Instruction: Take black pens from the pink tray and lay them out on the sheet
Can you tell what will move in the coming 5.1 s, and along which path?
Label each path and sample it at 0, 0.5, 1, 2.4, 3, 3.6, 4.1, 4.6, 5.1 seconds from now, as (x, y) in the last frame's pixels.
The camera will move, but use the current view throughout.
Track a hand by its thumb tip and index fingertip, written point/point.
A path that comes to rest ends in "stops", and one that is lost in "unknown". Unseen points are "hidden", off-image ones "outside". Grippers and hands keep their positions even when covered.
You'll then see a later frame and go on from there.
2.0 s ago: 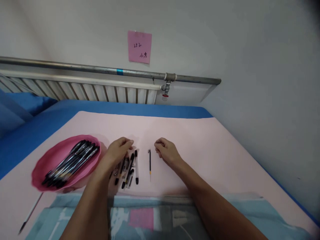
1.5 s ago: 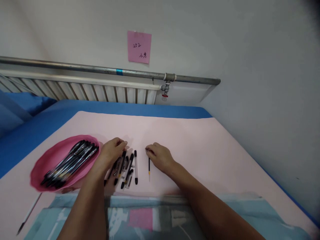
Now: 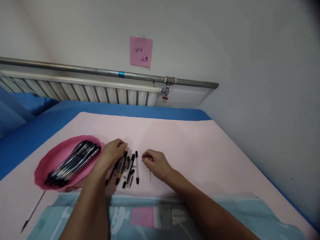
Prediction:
thin black ink refill: (150, 171) (150, 171) (150, 171) (140, 164) hidden hidden hidden hidden hidden
black and clear pen cap: hidden hidden hidden hidden hidden (141, 151) (145, 156) (142, 160) (143, 161)
left hand: (128, 143)/(127, 147) (134, 150)/(135, 153) (131, 149)/(133, 149) (138, 149)/(138, 151) (137, 150)/(138, 151) (145, 137)/(148, 141) (124, 134)/(124, 136) (126, 143)/(125, 146) (126, 144)/(125, 147)
right hand: (145, 159)/(142, 159) (147, 156)/(144, 156) (149, 153)/(147, 154) (143, 171)/(143, 173) (138, 181)/(137, 183) (142, 159)/(140, 158) (146, 160)/(150, 165) (143, 164)/(147, 168) (145, 168)/(148, 171)

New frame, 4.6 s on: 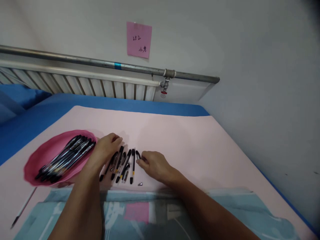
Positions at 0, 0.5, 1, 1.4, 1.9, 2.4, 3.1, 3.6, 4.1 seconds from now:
left hand: (121, 138)/(121, 141) (121, 139)/(121, 142) (122, 140)/(120, 143) (122, 141)/(121, 144) (123, 141)/(121, 144) (125, 143)/(123, 145) (125, 143)/(124, 146) (125, 142)/(124, 145) (130, 156)/(130, 151)
right hand: (139, 159)/(143, 163) (141, 164)/(144, 166) (142, 189)/(144, 183) (141, 180)/(143, 179) (139, 166)/(142, 168) (141, 161)/(139, 157) (138, 162)/(135, 160) stops

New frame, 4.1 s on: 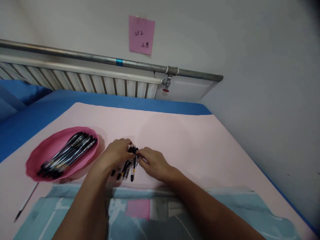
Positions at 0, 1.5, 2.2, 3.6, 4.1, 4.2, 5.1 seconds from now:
left hand: (132, 154)/(131, 149) (134, 150)/(132, 149) (134, 147)/(134, 144) stops

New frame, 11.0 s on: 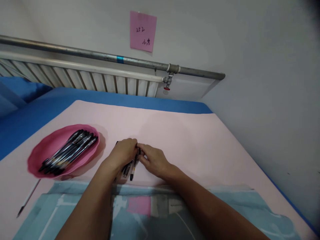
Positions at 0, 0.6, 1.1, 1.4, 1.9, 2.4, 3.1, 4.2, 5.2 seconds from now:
left hand: (136, 147)/(136, 148) (138, 149)/(136, 148) (138, 149)/(136, 149) (138, 149)/(136, 149) (138, 149)/(136, 149) (137, 149)/(136, 148) (137, 149)/(136, 148) (138, 149)/(136, 149) (108, 127)/(110, 123)
right hand: (141, 156)/(136, 146) (141, 156)/(139, 153) stops

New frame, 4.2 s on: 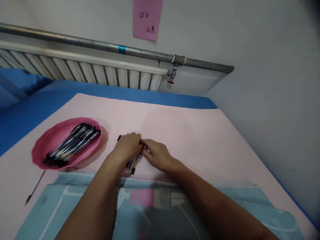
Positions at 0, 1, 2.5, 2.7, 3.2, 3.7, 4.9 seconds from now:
black gel pen: hidden hidden (146, 130) (152, 135) (144, 136) (142, 136) (145, 142)
black and clear pen cap: hidden hidden (154, 118) (161, 121) (169, 123) (160, 129) hidden
left hand: (141, 143)/(139, 143) (111, 120)/(112, 116) (154, 119)/(152, 124) (159, 124)/(159, 129) (150, 125)/(153, 127) (146, 121)/(148, 121) (137, 118)/(136, 119)
right hand: (144, 150)/(142, 148) (144, 149)/(142, 147) (161, 119)/(149, 120) (158, 119)/(152, 121) (166, 119)/(165, 119) (154, 127)/(154, 132) (147, 149)/(147, 150)

